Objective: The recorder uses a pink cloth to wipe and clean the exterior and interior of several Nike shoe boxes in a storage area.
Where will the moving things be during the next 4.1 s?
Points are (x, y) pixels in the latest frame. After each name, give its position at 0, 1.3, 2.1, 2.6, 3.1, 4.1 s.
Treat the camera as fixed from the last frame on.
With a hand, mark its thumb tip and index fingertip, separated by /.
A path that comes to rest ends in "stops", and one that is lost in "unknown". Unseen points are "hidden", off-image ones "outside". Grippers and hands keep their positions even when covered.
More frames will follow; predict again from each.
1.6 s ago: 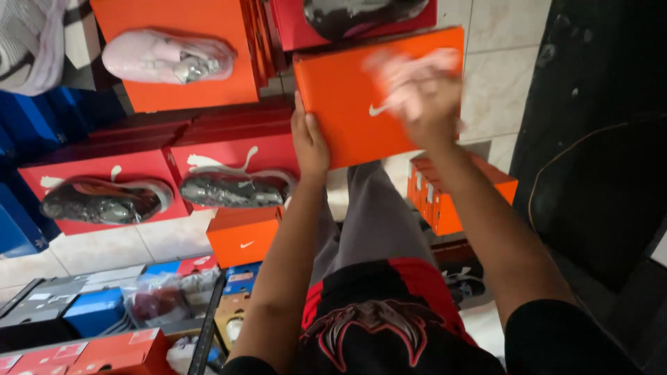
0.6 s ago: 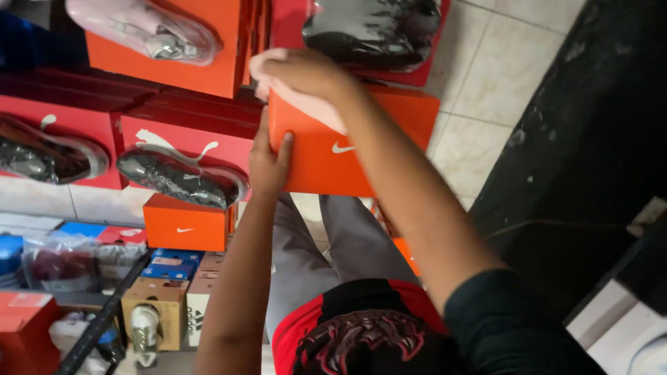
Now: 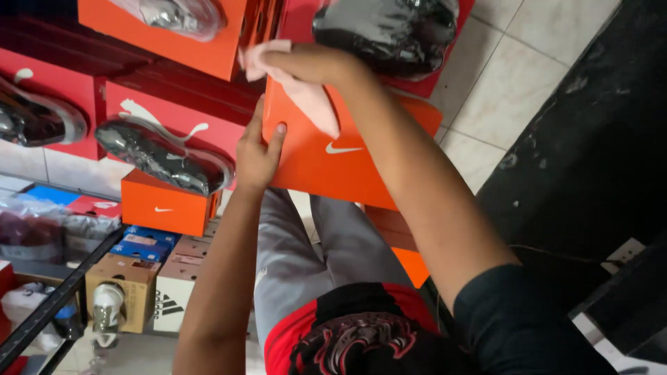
orange Nike shoe box: (346, 144) (352, 136) (350, 142) (350, 141) (356, 142) (359, 133)
pink cloth: (297, 85) (337, 89) (294, 99) (285, 113) (296, 121) (305, 90)
left hand: (281, 123)/(261, 94) (285, 120)/(265, 92) (246, 119)/(262, 96) (187, 106)/(221, 82) (224, 128)/(248, 90) (265, 130)/(268, 93)
right hand: (266, 54)/(267, 57) (313, 58)/(292, 46) (282, 139)/(285, 101) (272, 142)/(280, 112) (283, 148)/(287, 118) (290, 128)/(295, 95)

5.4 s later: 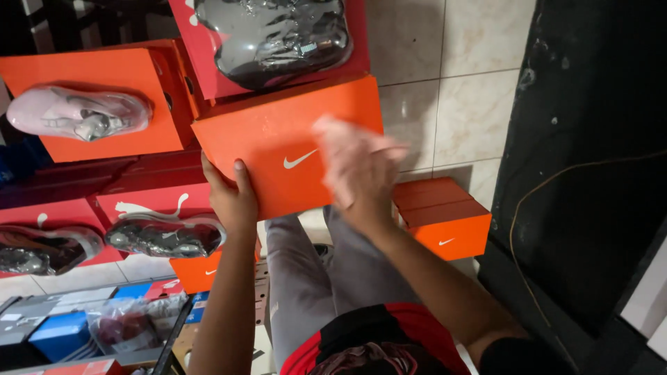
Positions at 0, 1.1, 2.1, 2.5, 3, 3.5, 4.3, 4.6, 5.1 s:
orange Nike shoe box: (294, 149) (290, 149) (295, 144) (297, 148) (301, 142) (300, 139) (302, 139) (308, 148) (321, 141)
pink cloth: (352, 154) (375, 153) (363, 189) (320, 201) (278, 210) (281, 210) (249, 232) (311, 217) (251, 150)
left hand: (237, 162)/(200, 150) (232, 160)/(198, 150) (235, 164)/(201, 149) (242, 160)/(205, 141) (242, 161)/(205, 142) (241, 159)/(205, 138) (242, 163)/(204, 136) (241, 173)/(210, 145) (290, 176)/(263, 151)
right hand: (333, 182)/(342, 149) (372, 131)/(374, 132) (364, 182)/(388, 166) (327, 189)/(350, 177) (282, 193)/(267, 204) (296, 193)/(272, 195) (246, 216)/(232, 237) (285, 233)/(303, 212) (307, 145)/(315, 112)

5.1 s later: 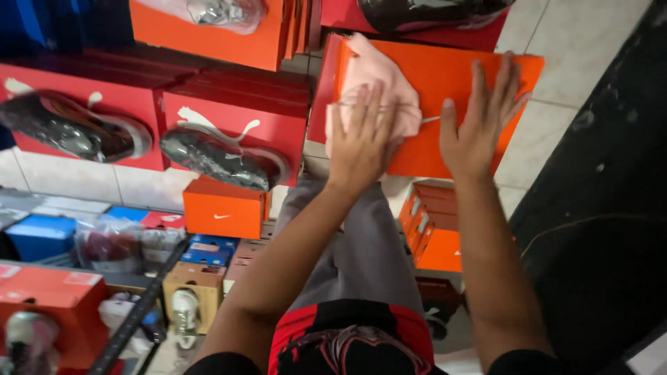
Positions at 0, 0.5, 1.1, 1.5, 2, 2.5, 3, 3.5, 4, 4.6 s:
orange Nike shoe box: (429, 109) (422, 101) (421, 103) (422, 100) (429, 104) (439, 112) (448, 114) (446, 100) (425, 105) (422, 106)
pink cloth: (373, 92) (335, 97) (332, 100) (343, 54) (341, 55) (435, 60) (449, 61) (492, 96) (439, 101) (466, 163)
left hand: (401, 133)/(387, 97) (333, 70)/(336, 60) (338, 104)/(350, 101) (346, 38)/(356, 12) (350, 73)/(337, 66) (511, 66)/(513, 68) (536, 63)/(545, 55) (477, 120)/(507, 81) (356, 88)/(342, 51) (353, 87)/(335, 51)
right hand: (448, 102)/(470, 69) (414, 106)/(475, 54) (415, 106)/(478, 57) (417, 105)/(481, 57) (421, 109)/(476, 65) (499, 118)/(514, 106) (502, 116)/(534, 83) (500, 127)/(532, 85) (398, 135)/(413, 102) (478, 157)/(493, 139)

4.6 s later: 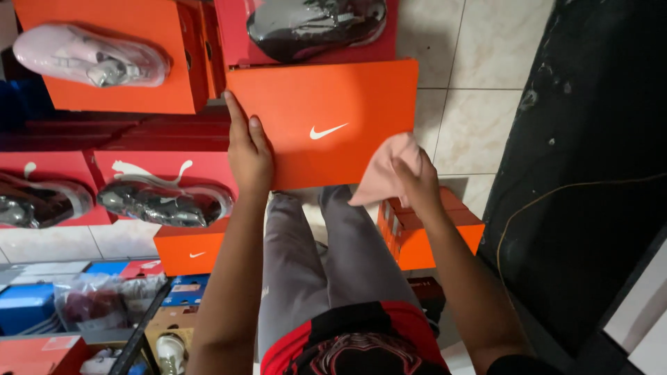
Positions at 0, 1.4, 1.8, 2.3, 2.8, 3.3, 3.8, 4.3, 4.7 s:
orange Nike shoe box: (323, 125) (290, 37) (283, 28) (286, 32) (288, 38) (299, 44) (311, 49) (308, 54) (309, 60)
pink cloth: (388, 169) outside outside outside outside outside outside outside outside
left hand: (253, 120)/(226, 92) outside outside outside outside outside outside outside outside
right hand: (394, 161)/(409, 142) (212, 43)/outside outside outside outside outside outside outside (321, 3)/outside

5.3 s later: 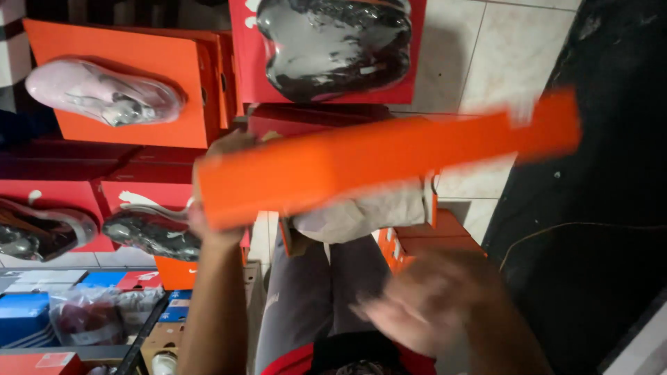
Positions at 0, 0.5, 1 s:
orange Nike shoe box: (370, 172) (345, 193) (445, 276)
pink cloth: (406, 318) (409, 209) (500, 292)
left hand: (210, 183)/(242, 172) (287, 199)/(274, 182) (380, 304)/(357, 222)
right hand: (363, 299)/(407, 273) (404, 190)/(430, 166) (503, 288)/(523, 272)

